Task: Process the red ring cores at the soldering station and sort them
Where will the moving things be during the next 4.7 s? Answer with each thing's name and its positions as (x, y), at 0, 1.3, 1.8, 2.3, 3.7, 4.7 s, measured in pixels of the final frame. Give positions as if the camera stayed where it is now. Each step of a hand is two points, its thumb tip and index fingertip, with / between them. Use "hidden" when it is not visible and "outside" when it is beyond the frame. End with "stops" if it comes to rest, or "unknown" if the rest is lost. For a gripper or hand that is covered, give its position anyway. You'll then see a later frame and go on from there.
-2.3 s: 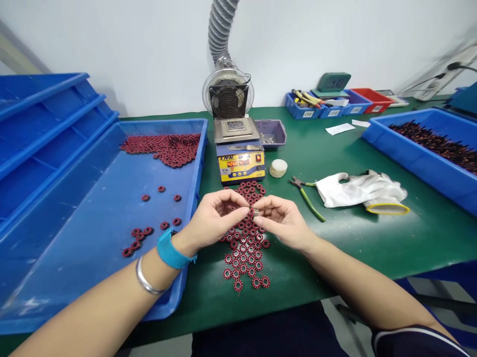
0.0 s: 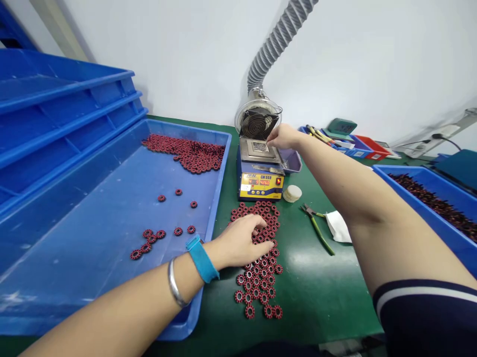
red ring core: (267, 144) (250, 212) (138, 257) hidden hidden hidden
red ring core: hidden hidden hidden (284, 256) (301, 249) (266, 136)
small bunch of red ring cores: (148, 242) hidden (155, 241) (188, 219) stops
left hand: (273, 245)/(267, 231) (253, 218)/(245, 211) (144, 272)/(136, 244) (184, 227)/(173, 197) (299, 233)/(274, 254) (270, 240)/(260, 239)
right hand: (269, 146)/(267, 144) (282, 238)/(283, 234) (289, 242)/(292, 241) (293, 284)/(289, 267) (297, 258)/(288, 248) (268, 137)/(267, 137)

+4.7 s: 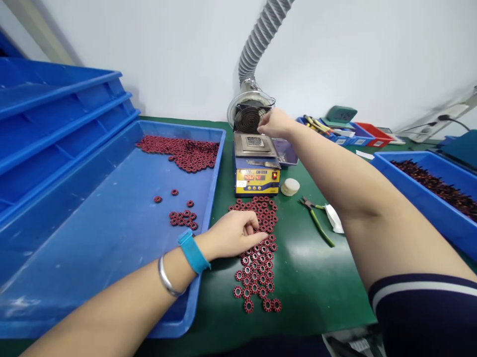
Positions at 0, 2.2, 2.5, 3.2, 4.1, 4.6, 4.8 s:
red ring core: (259, 130) (147, 246) stops
red ring core: hidden (275, 246) (281, 240) (281, 239) (263, 124) hidden hidden
left hand: (265, 236)/(256, 235) (163, 247)/(144, 247) unknown
right hand: (261, 131)/(260, 131) (276, 254)/(277, 247) (281, 248)/(283, 244) (278, 250)/(280, 244) (266, 123)/(269, 124) (253, 130)/(259, 121) (252, 133)/(256, 122)

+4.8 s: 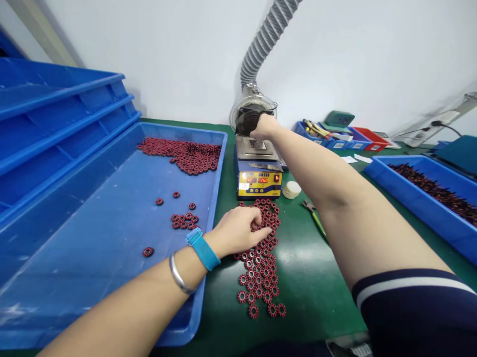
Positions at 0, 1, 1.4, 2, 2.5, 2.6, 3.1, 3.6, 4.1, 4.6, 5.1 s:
green-handled cutting pliers: (313, 215) (313, 215) (313, 215) (313, 215) (313, 215) (313, 215) (309, 217) (315, 214) (314, 211) (307, 229) (324, 230)
white work glove: (364, 223) (364, 223) (364, 223) (364, 223) (364, 221) (361, 219) (360, 222) (384, 225) (375, 225) (335, 229) (335, 220)
white work glove with yellow cuff: (397, 232) (397, 232) (397, 232) (397, 232) (397, 232) (397, 232) (397, 232) (420, 233) (421, 233) (406, 228) (406, 228)
red ring core: hidden (289, 222) (285, 224) (278, 239) (276, 239) (276, 237) (275, 234) (276, 238) (278, 247) (279, 252) (279, 253)
left hand: (270, 231)/(257, 231) (304, 232)/(284, 224) (291, 230)/(276, 224) (285, 245)/(273, 235) (286, 246)/(274, 238) (285, 245)/(273, 238) (286, 241)/(275, 237) (286, 244)/(277, 240) (286, 255)/(280, 248) (287, 260)/(281, 253) (288, 261)/(282, 255)
right hand: (254, 137)/(258, 126) (286, 232)/(290, 228) (297, 223)/(296, 217) (312, 228)/(319, 208) (315, 237)/(322, 212) (317, 241)/(326, 227) (306, 248)/(311, 215) (316, 239)/(324, 211) (325, 225)/(325, 215) (319, 242)/(300, 222) (334, 247)/(313, 229)

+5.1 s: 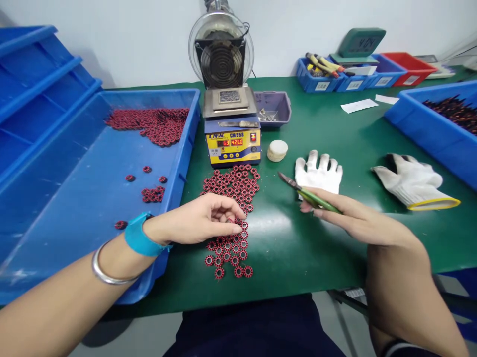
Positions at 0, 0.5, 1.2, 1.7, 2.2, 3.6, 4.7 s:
green-handled cutting pliers: (306, 194) (272, 229) (269, 229) (269, 228) (270, 228) (274, 225) (272, 224)
right hand: (310, 212)/(292, 194) (291, 241)/(266, 223) (293, 242)/(266, 225) (291, 241)/(267, 226) (289, 241)/(271, 237) (287, 240)/(276, 245) (284, 238)/(269, 239)

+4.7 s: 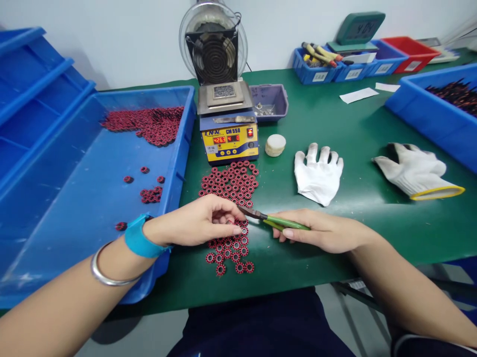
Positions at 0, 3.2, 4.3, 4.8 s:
green-handled cutting pliers: (271, 220) (331, 184) stops
red ring core: (238, 223) (137, 208) stops
red ring core: hidden (307, 202) (224, 184) (226, 66)
right hand: (283, 234)/(269, 235) (306, 210)/(300, 195) (224, 190)/(230, 179) (225, 64)/(229, 66)

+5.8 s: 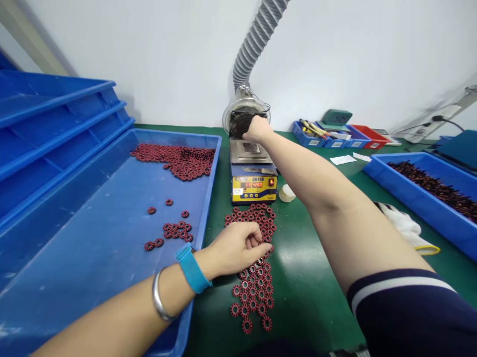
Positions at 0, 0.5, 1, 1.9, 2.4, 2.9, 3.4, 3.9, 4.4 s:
red ring core: (253, 136) (249, 135) (253, 128) (131, 235) (122, 249) stops
red ring core: hidden hidden hidden (271, 213) (278, 214) (268, 233) (270, 202) (243, 209) (257, 130)
left hand: (271, 248)/(260, 250) (271, 248)/(259, 248) (271, 239)/(261, 239) (143, 239)/(137, 235) unknown
right hand: (246, 136)/(252, 129) (247, 134)/(250, 131) (249, 125)/(254, 129) (280, 223)/(280, 215) (276, 218)/(279, 216) (267, 244)/(266, 230) (271, 207)/(268, 198) (247, 223)/(245, 214) (253, 132)/(258, 130)

